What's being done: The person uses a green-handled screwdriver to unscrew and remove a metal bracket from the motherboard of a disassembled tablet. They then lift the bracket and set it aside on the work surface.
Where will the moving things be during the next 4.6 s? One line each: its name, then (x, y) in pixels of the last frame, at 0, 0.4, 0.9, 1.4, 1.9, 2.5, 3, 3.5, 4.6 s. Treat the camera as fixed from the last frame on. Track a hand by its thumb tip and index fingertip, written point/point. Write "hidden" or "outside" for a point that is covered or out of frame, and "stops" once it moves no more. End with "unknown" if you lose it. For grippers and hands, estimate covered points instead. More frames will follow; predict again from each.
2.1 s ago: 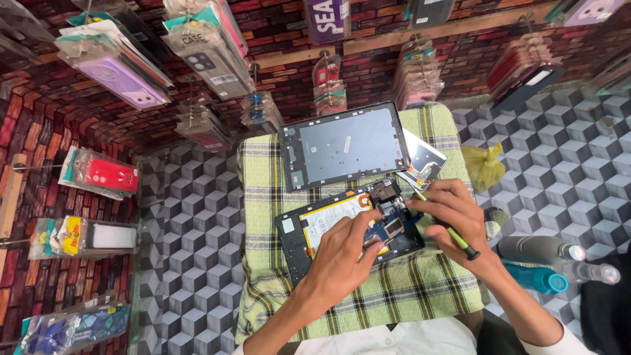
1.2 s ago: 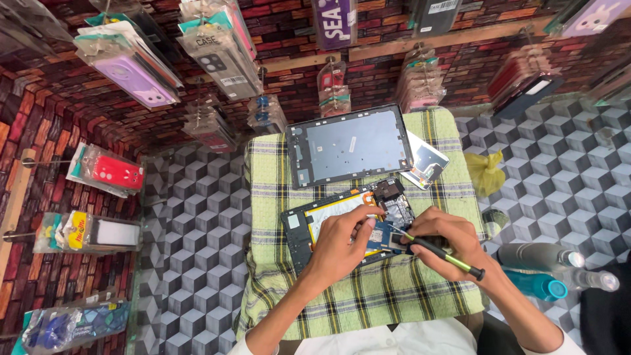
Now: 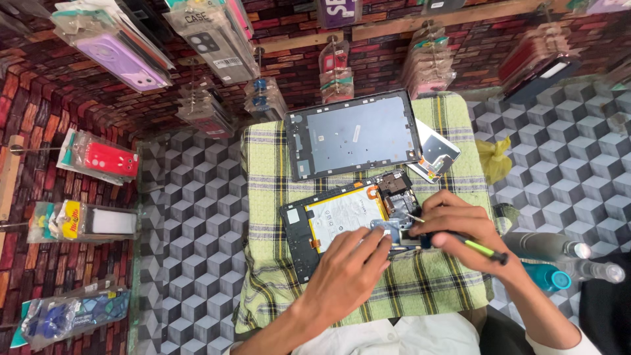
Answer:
green and black screwdriver: (461, 241) (445, 232) (438, 228) (436, 229) (435, 227) (430, 221) (438, 238) (442, 174) (399, 210)
blue motherboard: (398, 235) (398, 235) (395, 237) (395, 238) (396, 236) (395, 236) (395, 230) (384, 175) (369, 171)
left hand: (386, 267)/(387, 240) (375, 270)/(386, 243) (376, 265)/(388, 243) (377, 262)/(387, 244) (379, 262)/(387, 246) (380, 262)/(366, 217) (375, 240)/(368, 198) (352, 133)/(411, 138) (340, 150)/(406, 130)
right hand: (429, 241)/(417, 229) (414, 238)/(417, 228) (409, 231)/(417, 230) (406, 233)/(417, 231) (405, 232)/(415, 230) (404, 229)/(396, 213) (408, 250)/(409, 230) (403, 177)/(411, 168) (380, 197)/(386, 189)

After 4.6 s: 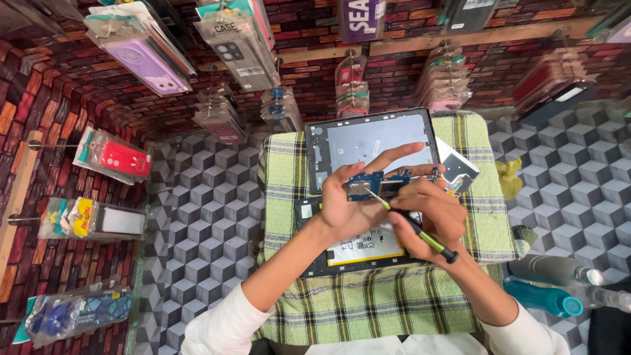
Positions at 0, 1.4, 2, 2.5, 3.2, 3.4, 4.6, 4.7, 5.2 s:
green and black screwdriver: (412, 224) (408, 220) (403, 219) (423, 196) (419, 200) (425, 197) (427, 198) (429, 199) (433, 198)
left hand: (358, 162)/(422, 146) (370, 164)/(426, 153) stops
right hand: (394, 211)/(400, 203) (388, 201)/(396, 204) (382, 205)/(390, 204) (397, 187)/(407, 186) (392, 195)/(404, 193) (398, 186)/(410, 187) (400, 191)/(414, 192) stops

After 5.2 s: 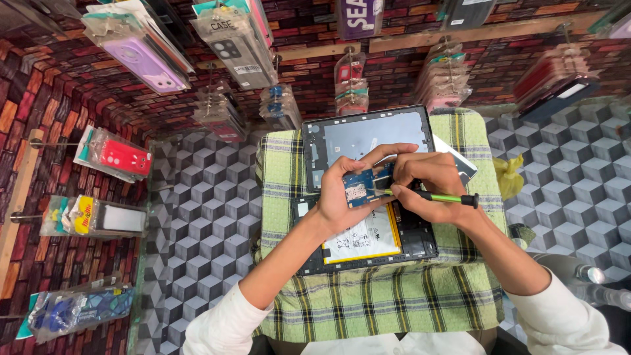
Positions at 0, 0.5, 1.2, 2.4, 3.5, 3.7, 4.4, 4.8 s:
green and black screwdriver: (426, 195) (427, 199) (413, 205) (400, 211) (377, 213) (396, 221) (378, 210) (443, 188)
blue motherboard: (377, 182) (375, 181) (371, 177) (370, 179) (363, 183) (362, 187) (353, 182) (390, 171)
left hand: (360, 163)/(412, 147) (359, 164)/(410, 146) (355, 160)/(406, 142) (351, 145)/(406, 150) (351, 143)/(409, 159) (349, 140)/(410, 155) (353, 152)/(381, 126) (363, 150)/(395, 146)
right hand: (397, 189)/(410, 189) (398, 194)/(409, 194) (386, 198)/(396, 196) (371, 205)/(383, 204) (359, 215)/(363, 212) (365, 212)/(376, 211) (367, 209)/(365, 203) (405, 170)/(421, 171)

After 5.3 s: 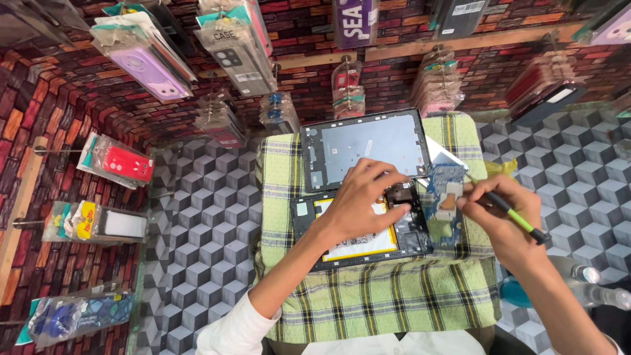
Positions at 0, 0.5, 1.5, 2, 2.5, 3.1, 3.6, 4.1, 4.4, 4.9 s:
green and black screwdriver: (506, 209) (493, 219) (497, 217) (498, 218) (500, 219) (495, 221) (490, 221) (487, 220) (490, 217) (483, 217)
blue motherboard: (445, 204) (438, 212) (442, 211) (443, 211) (444, 212) (442, 213) (439, 215) (436, 211) (436, 210) (428, 216)
left hand: (405, 211)/(405, 183) (401, 203)/(410, 189) (380, 193)/(381, 181) (398, 218)/(411, 194) (388, 214)/(419, 207) (396, 221)/(419, 204) (391, 210)/(418, 199) (388, 211)/(430, 186) (385, 212)/(425, 190) (386, 211)/(422, 191)
right hand: (463, 204)/(473, 200) (455, 215)/(463, 211) (458, 213)/(466, 208) (459, 213)/(467, 209) (460, 213)/(469, 209) (458, 217)/(466, 212) (454, 217)/(460, 212) (451, 215)/(458, 211) (451, 214)/(462, 210) (446, 210)/(465, 202)

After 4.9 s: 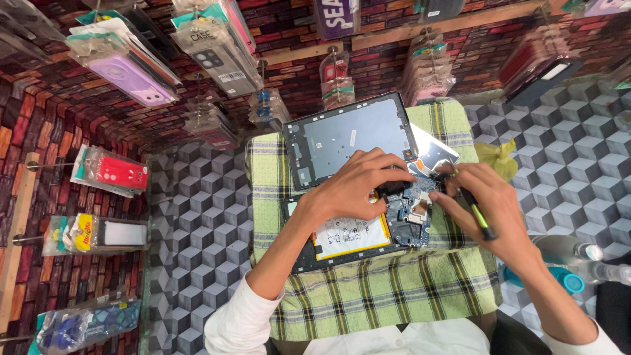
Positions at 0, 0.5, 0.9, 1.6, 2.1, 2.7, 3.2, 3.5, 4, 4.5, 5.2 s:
green and black screwdriver: (472, 205) (442, 210) (467, 206) (492, 207) (477, 214) (451, 230) (441, 252) (448, 250) (450, 241) (456, 236) (458, 235)
blue motherboard: (418, 207) (415, 215) (426, 228) (432, 206) (424, 200) (413, 205) (402, 215) stops
left hand: (377, 205)/(411, 183) (379, 204)/(411, 181) (377, 203)/(410, 179) (375, 201)/(409, 180) (388, 213)/(409, 178) (384, 210)/(410, 178) (382, 214)/(409, 177) (382, 214)/(407, 179) (374, 189)/(395, 169) (377, 181)/(386, 170) (381, 232)/(390, 205)
right hand: (436, 201)/(454, 191) (413, 211)/(426, 202) (429, 217)/(452, 204) (456, 192)/(475, 200) (439, 202)/(461, 208) (420, 216)/(437, 217) (415, 251)/(421, 241) (421, 250)/(423, 240) (434, 249)/(429, 239) (423, 244)/(432, 232) (423, 242)/(434, 228)

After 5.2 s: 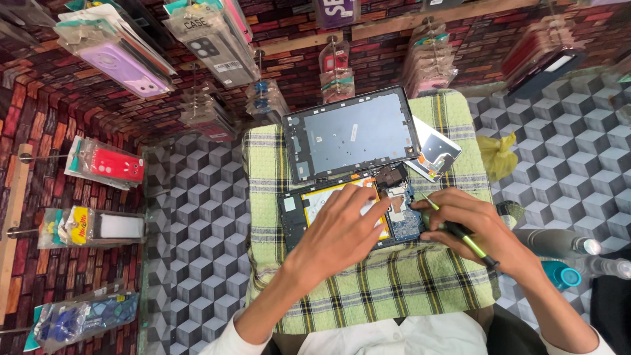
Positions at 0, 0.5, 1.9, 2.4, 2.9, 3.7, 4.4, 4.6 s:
green and black screwdriver: (458, 232) (456, 230) (441, 225) (440, 220) (464, 203) (500, 187) (470, 189) (464, 197)
blue motherboard: (402, 211) (402, 211) (402, 211) (401, 209) (415, 205) (461, 207) (431, 214) (427, 224)
left hand: (380, 229)/(390, 202) (399, 245)/(375, 191) (389, 253)/(393, 224) (389, 251)/(393, 225) (392, 256)/(396, 226) (392, 254)/(384, 240) (391, 250)/(393, 224) (378, 239)/(388, 223)
right hand: (423, 239)/(434, 225) (422, 237)/(432, 225) (415, 219)/(421, 210) (408, 213)/(423, 207) (421, 206)/(446, 196) (465, 199)/(469, 194) (434, 198)/(445, 195) (431, 204)/(441, 203)

